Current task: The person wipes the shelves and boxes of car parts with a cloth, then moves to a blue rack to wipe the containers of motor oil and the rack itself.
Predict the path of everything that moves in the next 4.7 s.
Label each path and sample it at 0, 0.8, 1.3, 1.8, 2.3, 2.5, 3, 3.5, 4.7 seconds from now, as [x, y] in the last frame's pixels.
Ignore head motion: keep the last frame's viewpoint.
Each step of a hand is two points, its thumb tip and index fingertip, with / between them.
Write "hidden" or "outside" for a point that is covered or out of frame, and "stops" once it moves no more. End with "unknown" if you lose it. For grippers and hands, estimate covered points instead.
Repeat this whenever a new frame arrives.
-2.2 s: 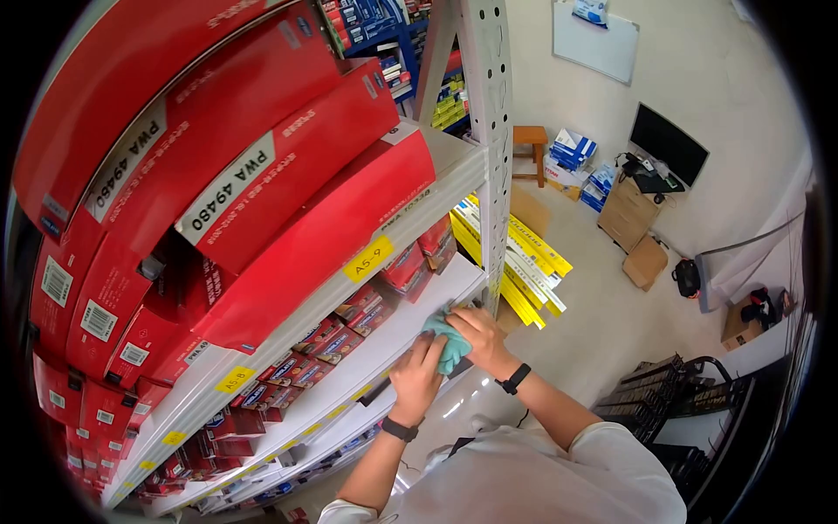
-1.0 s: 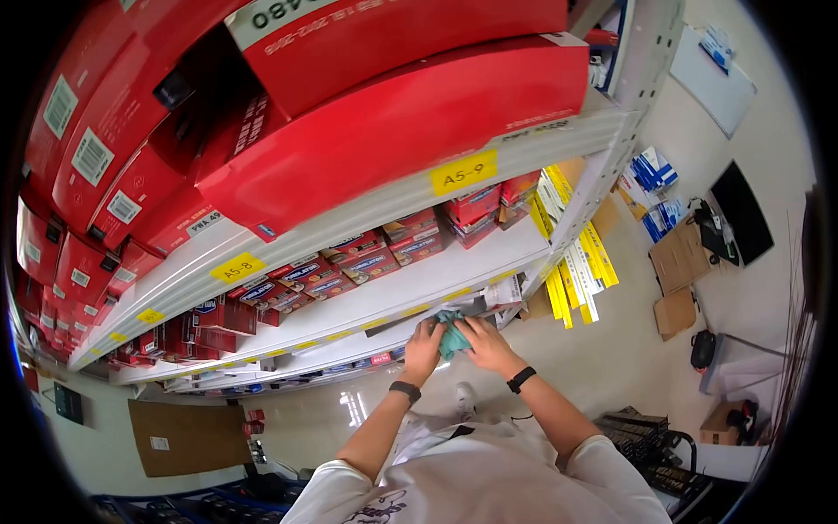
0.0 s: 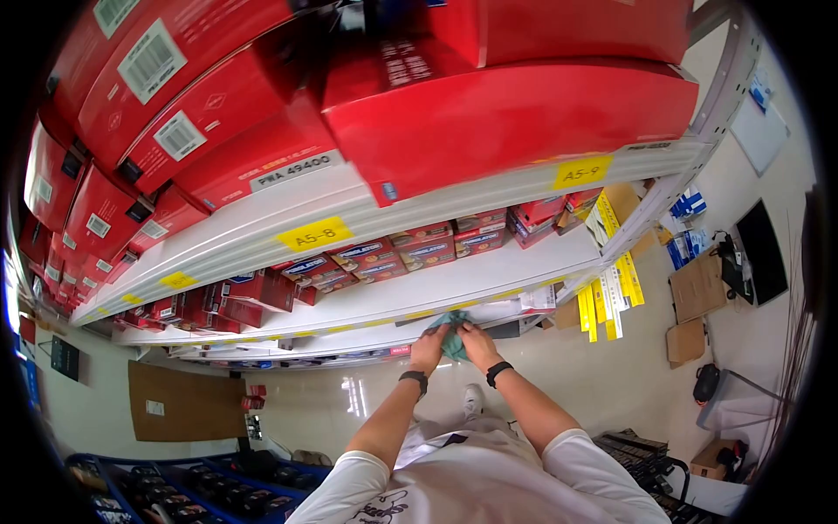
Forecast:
teal cleaning cloth: [453, 335] [397, 346] [360, 351] [353, 354] [365, 351] [369, 351] [364, 351] [331, 356] [289, 384]
left hand: [437, 347]/[446, 326] [381, 356]/[390, 338] [345, 359]/[353, 343] [337, 361]/[346, 346] [350, 359]/[358, 344] [354, 358]/[361, 345] [346, 360]/[356, 343] [315, 363]/[324, 348] [276, 383]/[279, 366]
right hand: [466, 339]/[460, 332] [410, 350]/[404, 344] [372, 354]/[366, 346] [364, 357]/[357, 349] [378, 354]/[371, 346] [382, 352]/[376, 345] [377, 352]/[371, 344] [342, 356]/[338, 349] [297, 387]/[291, 369]

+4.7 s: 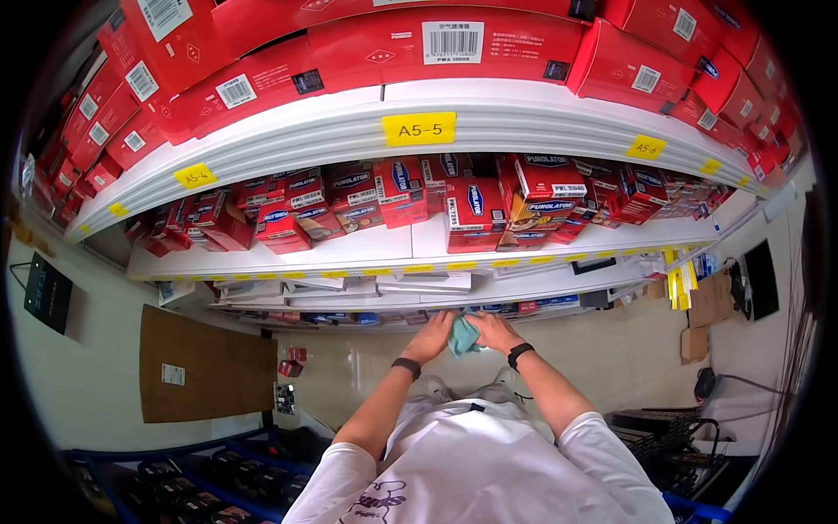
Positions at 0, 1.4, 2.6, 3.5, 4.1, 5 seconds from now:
teal cleaning cloth: [462, 335] [454, 322] [448, 311] [400, 316] [356, 317] [378, 316]
left hand: [446, 334]/[455, 312] [438, 330]/[437, 313] [430, 319]/[428, 304] [381, 329]/[384, 304] [340, 332]/[343, 309] [367, 331]/[366, 309]
right hand: [469, 338]/[464, 317] [475, 336]/[461, 320] [465, 331]/[453, 328] [419, 333]/[406, 330] [376, 340]/[365, 334] [405, 344]/[388, 334]

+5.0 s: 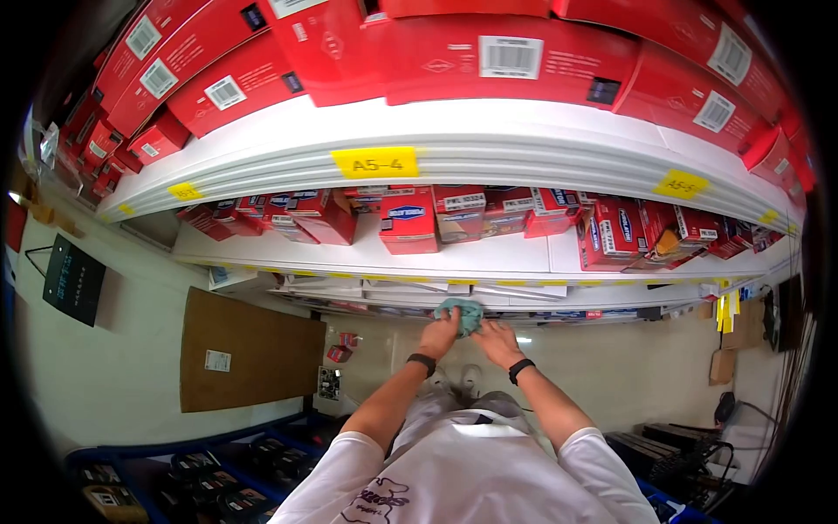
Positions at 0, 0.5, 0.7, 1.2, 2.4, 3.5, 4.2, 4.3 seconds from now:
teal cleaning cloth: [463, 316] [481, 318] [476, 317] [445, 315] [370, 314] [414, 316] [358, 314] [351, 312]
left hand: [451, 331]/[452, 308] [466, 329]/[470, 306] [462, 329]/[465, 306] [429, 329]/[431, 305] [354, 328]/[357, 303] [401, 332]/[400, 307] [345, 328]/[342, 305] [339, 328]/[335, 305]
right hand: [488, 346]/[472, 335] [504, 342]/[489, 335] [495, 340]/[484, 335] [466, 338]/[452, 333] [389, 336]/[377, 329] [435, 340]/[421, 333] [377, 335]/[364, 327] [370, 333]/[358, 326]

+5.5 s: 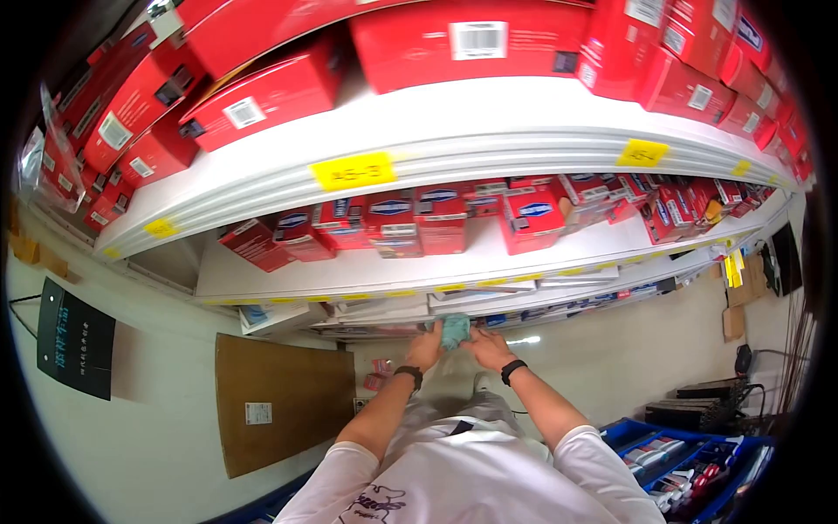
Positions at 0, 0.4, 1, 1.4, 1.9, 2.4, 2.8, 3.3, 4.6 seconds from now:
teal cleaning cloth: [454, 330] [498, 324] [473, 323] [453, 324] [463, 320] [486, 315] [502, 312] [543, 308] [532, 317]
left hand: [442, 349]/[437, 324] [487, 344]/[481, 318] [466, 345]/[456, 318] [444, 345]/[435, 320] [449, 339]/[447, 315] [472, 333]/[470, 312] [489, 323]/[488, 310] [530, 317]/[529, 304] [521, 327]/[519, 302]
right hand: [479, 352]/[462, 345] [521, 348]/[505, 341] [502, 344]/[483, 339] [480, 345]/[462, 340] [480, 346]/[465, 338] [507, 339]/[486, 327] [532, 335]/[511, 324] [567, 332]/[554, 316] [547, 333]/[530, 322]

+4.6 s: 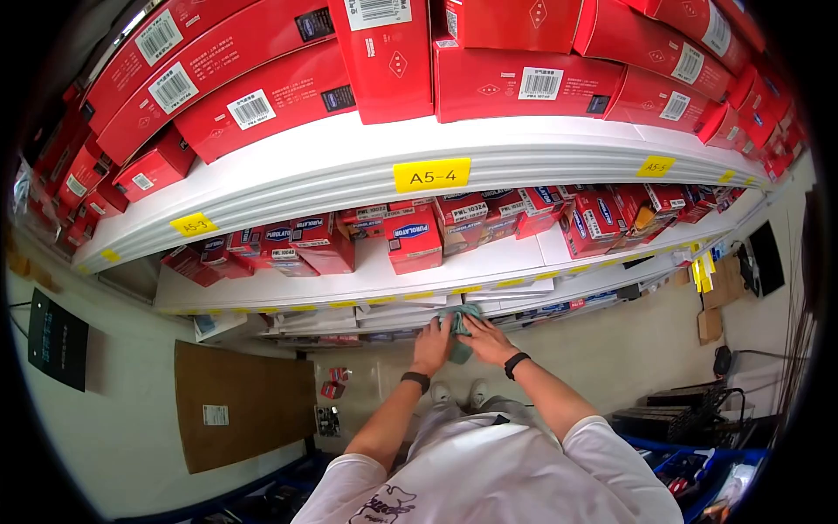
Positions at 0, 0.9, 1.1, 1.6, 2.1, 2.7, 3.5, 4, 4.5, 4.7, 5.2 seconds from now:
teal cleaning cloth: [460, 330] [485, 322] [495, 322] [527, 318] [543, 313] [508, 320] [535, 314] [570, 306] [586, 302] [586, 302] [570, 310]
left hand: [449, 341]/[445, 315] [472, 323]/[471, 314] [483, 321]/[481, 311] [515, 319]/[511, 303] [529, 318]/[526, 301] [495, 330]/[494, 307] [522, 320]/[520, 307] [556, 310]/[554, 298] [573, 307]/[572, 292] [573, 307]/[571, 292] [556, 309]/[554, 295]
right hand: [476, 347]/[458, 336] [504, 337]/[488, 332] [514, 334]/[498, 329] [547, 329]/[532, 324] [560, 325]/[545, 320] [527, 332]/[508, 329] [554, 325]/[537, 323] [587, 316]/[573, 315] [602, 315]/[589, 311] [603, 316]/[594, 309] [582, 315]/[580, 294]

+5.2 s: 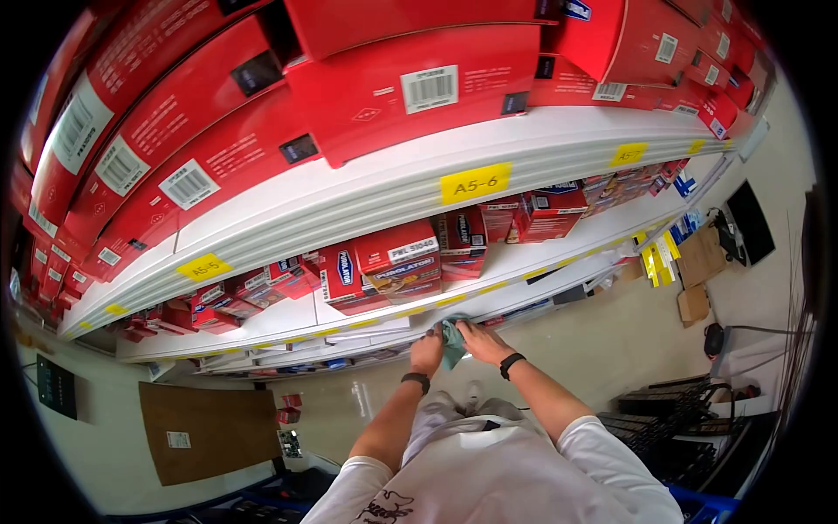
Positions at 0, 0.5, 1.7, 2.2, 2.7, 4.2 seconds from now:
teal cleaning cloth: [452, 341] [450, 337] [512, 319] [538, 310] [521, 315] [480, 333]
left hand: [437, 340]/[436, 324] [437, 341]/[437, 330] [499, 320]/[498, 312] [525, 313]/[525, 301] [509, 317]/[507, 309] [465, 335]/[464, 323]
right hand: [465, 346]/[459, 324] [456, 336]/[452, 327] [519, 323]/[514, 303] [547, 312]/[542, 296] [525, 316]/[521, 299] [489, 326]/[480, 316]

